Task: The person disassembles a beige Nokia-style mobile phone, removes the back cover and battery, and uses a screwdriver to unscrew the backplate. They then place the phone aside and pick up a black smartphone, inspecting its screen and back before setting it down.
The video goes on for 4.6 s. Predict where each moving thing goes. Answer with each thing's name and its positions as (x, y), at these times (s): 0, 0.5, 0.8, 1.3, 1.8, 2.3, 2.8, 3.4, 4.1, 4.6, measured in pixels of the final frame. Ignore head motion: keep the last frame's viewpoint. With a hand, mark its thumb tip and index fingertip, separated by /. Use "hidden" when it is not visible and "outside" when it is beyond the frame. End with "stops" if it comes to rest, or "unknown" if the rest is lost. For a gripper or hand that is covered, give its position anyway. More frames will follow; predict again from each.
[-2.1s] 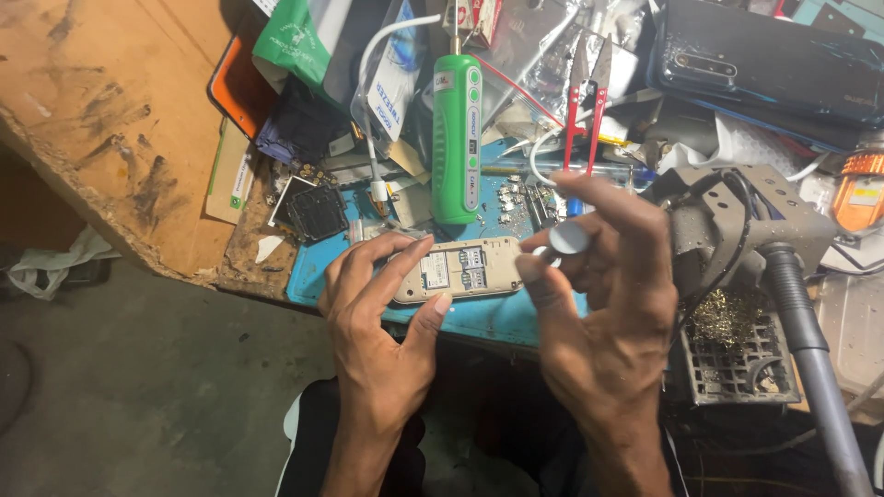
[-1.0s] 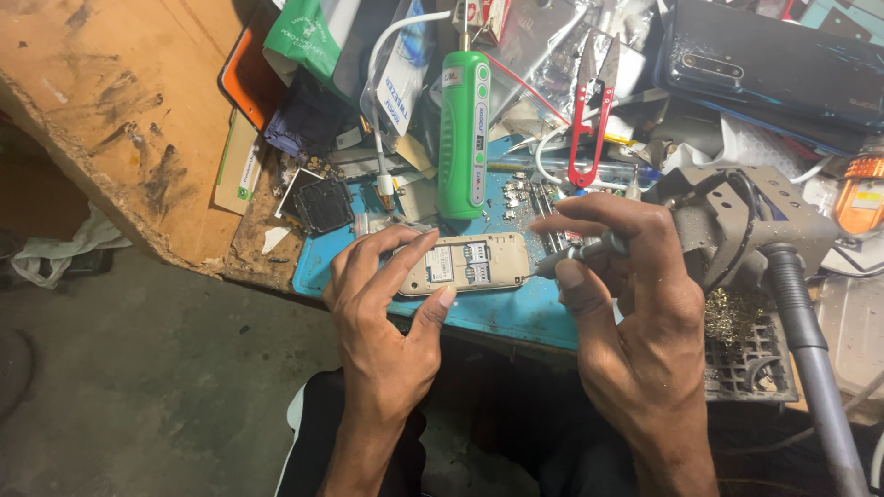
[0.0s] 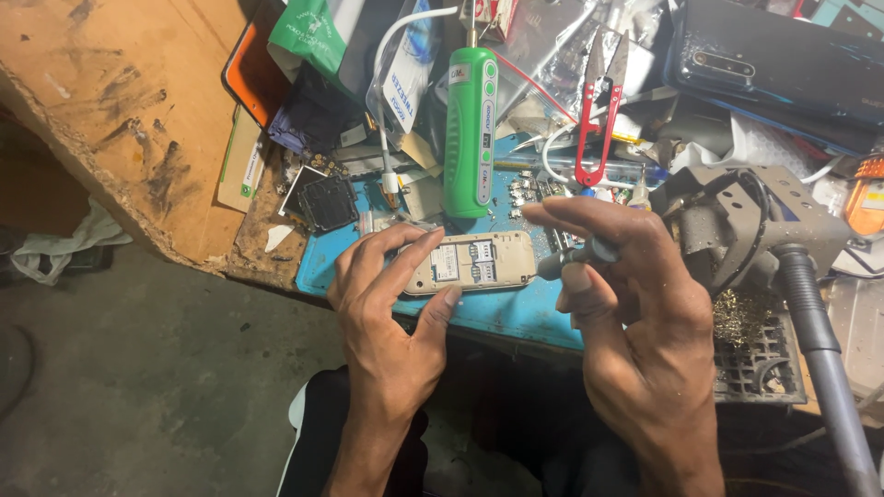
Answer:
grey precision screwdriver: (573, 258) (572, 256) (562, 251) (570, 262) (567, 257) (591, 250) (578, 255) (600, 261) (591, 266) (577, 256)
right hand: (562, 264)/(563, 214) (559, 247)/(568, 213) (526, 249)/(545, 248) (542, 256)/(600, 185) (545, 254)/(563, 236) (547, 230)/(594, 226) (567, 261)/(571, 215) (556, 242)/(591, 224) (562, 238)/(608, 180) (559, 255)/(570, 201)

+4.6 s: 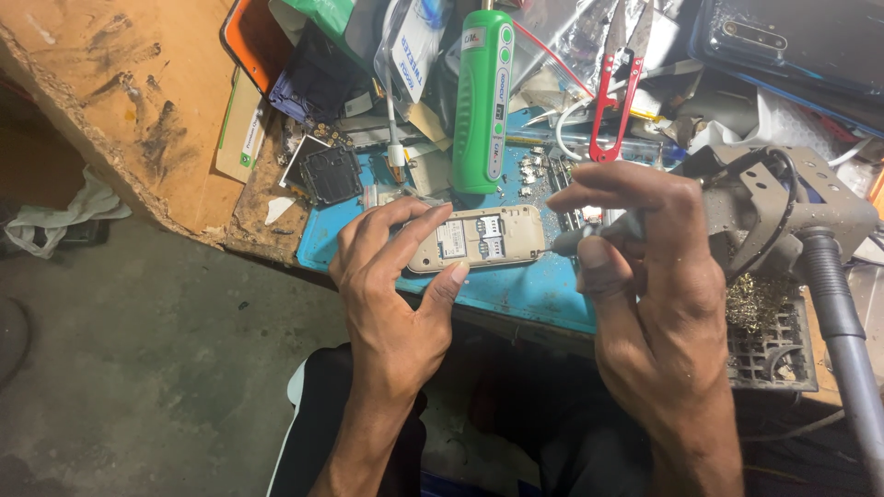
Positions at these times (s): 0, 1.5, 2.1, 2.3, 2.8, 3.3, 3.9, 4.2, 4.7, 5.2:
grey precision screwdriver: (601, 235) (610, 234) (686, 251) (698, 240) (640, 237) (642, 237) (654, 224) (652, 234) (630, 243) (612, 248)
left hand: (474, 264)/(446, 212) (472, 265)/(445, 212) (469, 271)/(442, 223) (470, 273)/(440, 222) (470, 272)/(436, 223) (470, 271)/(423, 216) stops
right hand: (581, 233)/(596, 174) (582, 205)/(611, 162) (649, 215)/(716, 179) (676, 211)/(761, 187) (611, 209)/(665, 187) (607, 215)/(661, 195) (621, 222)/(680, 182) (621, 232)/(665, 189) (598, 250)/(623, 215) (583, 260)/(599, 224)

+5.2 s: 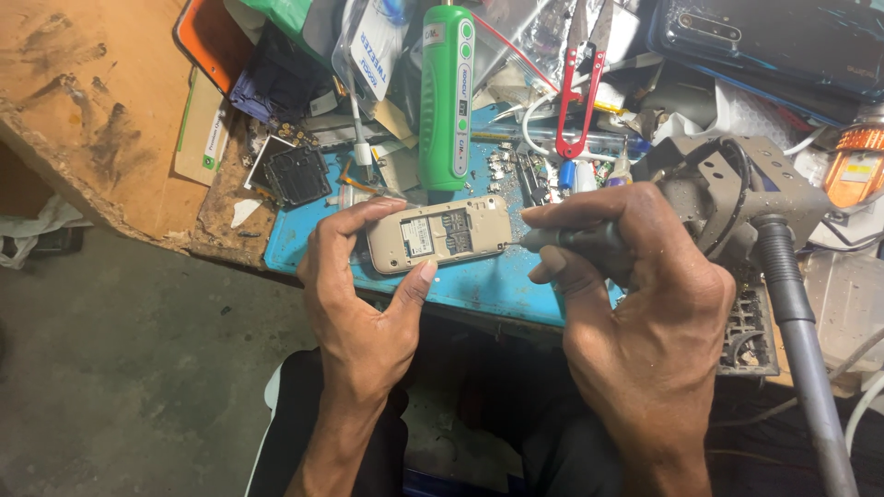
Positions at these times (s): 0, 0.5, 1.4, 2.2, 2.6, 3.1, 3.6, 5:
beige keypad phone: (441, 232) (441, 233) (439, 235) (438, 243) (432, 245) (479, 253) (492, 255) (470, 244)
grey precision screwdriver: (569, 239) (576, 238) (579, 242) (625, 266) (599, 296) (547, 303) (561, 293) (522, 299)
left hand: (440, 262)/(389, 210) (439, 263)/(389, 212) (441, 263)/(387, 210) (437, 278)/(383, 223) (421, 275)/(376, 228) (444, 299)/(408, 232) (437, 283)/(463, 237) (437, 290)/(426, 260)
right hand: (543, 251)/(555, 216) (534, 236)/(556, 224) (544, 238)/(561, 223) (572, 232)/(641, 217) (612, 251)/(619, 202) (505, 255)/(519, 207) (511, 255)/(543, 181) (466, 275)/(468, 264)

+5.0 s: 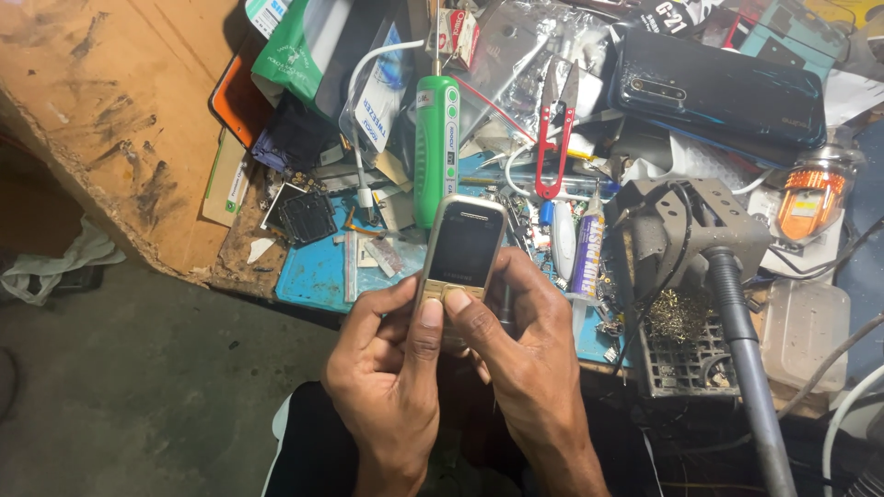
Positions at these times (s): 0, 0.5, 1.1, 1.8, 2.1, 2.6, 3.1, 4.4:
beige keypad phone: (459, 269) (450, 270) (449, 269) (465, 246) (441, 225) (492, 92) (504, 103) (724, 67)
grey precision screwdriver: (503, 315) (496, 308) (503, 304) (524, 315) (524, 312) (520, 310) (502, 304) hidden
left hand: (432, 308)/(422, 283) (425, 306)/(419, 285) (424, 304)/(418, 284) (425, 295)/(430, 271) (414, 278)/(422, 263) (467, 154)/(467, 149) (481, 162)/(462, 146) (691, 19)/(676, 17)
right hand: (454, 295)/(458, 286) (464, 293)/(453, 252) (462, 294)/(454, 257) (475, 290)/(476, 263) (492, 276)/(472, 251) (496, 283)/(487, 245) (473, 278)/(474, 251) (469, 312)/(490, 256)

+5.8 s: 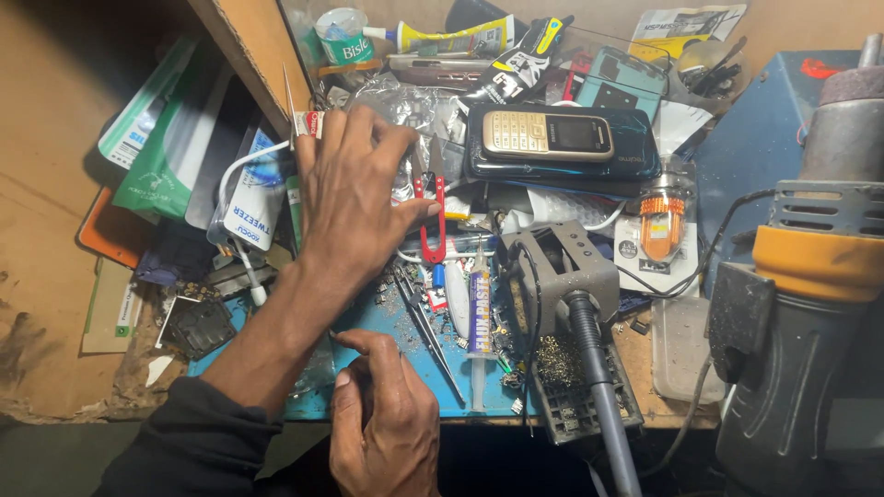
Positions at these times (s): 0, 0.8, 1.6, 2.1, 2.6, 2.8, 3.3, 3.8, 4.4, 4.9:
black keypad phone with exposed blue circuit board: hidden (444, 144) (432, 144) (431, 106) (428, 70) (427, 71) (407, 49) (321, 50) (297, 231) (292, 304)
left hand: (432, 214)/(411, 141) (422, 173)/(421, 135) (431, 171)/(421, 122) (438, 137)/(407, 98) (438, 98)/(399, 78) (437, 100)/(400, 79) (423, 24)/(387, 6) (289, 74)/(331, 31) (252, 250)/(330, 199) (248, 328)/(319, 285)
right hand: (351, 376)/(347, 336) (357, 367)/(354, 330) (358, 365)/(355, 330) (357, 363)/(356, 328) (360, 364)/(356, 329) (359, 366)/(356, 331) (357, 368)/(354, 332) (358, 369)/(357, 331) (362, 359)/(365, 331) (377, 351)/(381, 333)

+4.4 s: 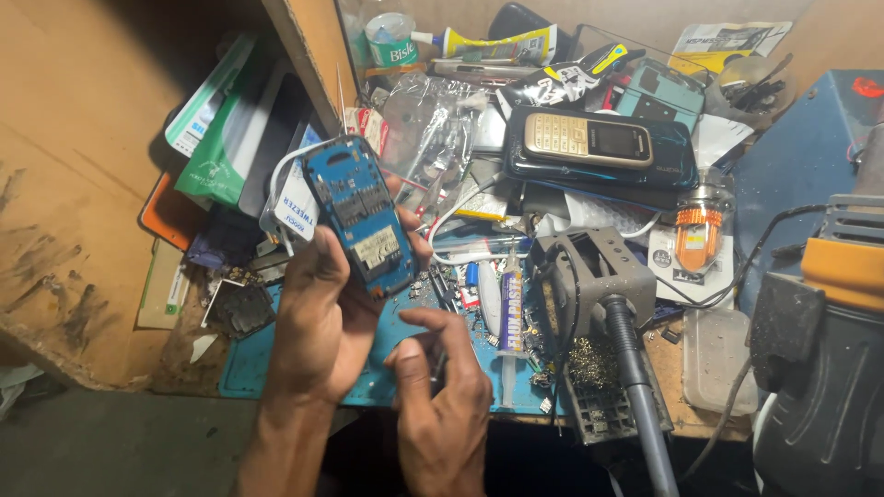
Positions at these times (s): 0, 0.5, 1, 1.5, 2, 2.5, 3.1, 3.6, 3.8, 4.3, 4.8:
grey precision screwdriver: (439, 366) (454, 365) (442, 379) (433, 379) (423, 377) (420, 378) hidden hidden hidden hidden hidden
black keypad phone with exposed blue circuit board: (359, 217) (349, 287) (355, 307) (340, 309) (308, 219) (353, 180) (461, 126) (472, 168) stops
clear plastic bag: (425, 127) (425, 127) (425, 127) (425, 127) (425, 127) (425, 127) (425, 127) (425, 127) (425, 127) (436, 110) (423, 19)
left hand: (318, 233)/(385, 189) (308, 308)/(370, 271) (326, 304)/(358, 283) (324, 300)/(336, 290) (264, 216)/(324, 195) (395, 205)/(349, 129) (484, 142)/(431, 76) (468, 149)/(441, 111) (441, 130)/(427, 70) (428, 104)/(423, 88) (437, 46)/outside
right hand: (405, 346)/(407, 320) (423, 338)/(424, 322) (384, 352)/(398, 352) (379, 352)/(387, 344) (392, 337)/(390, 327) stops

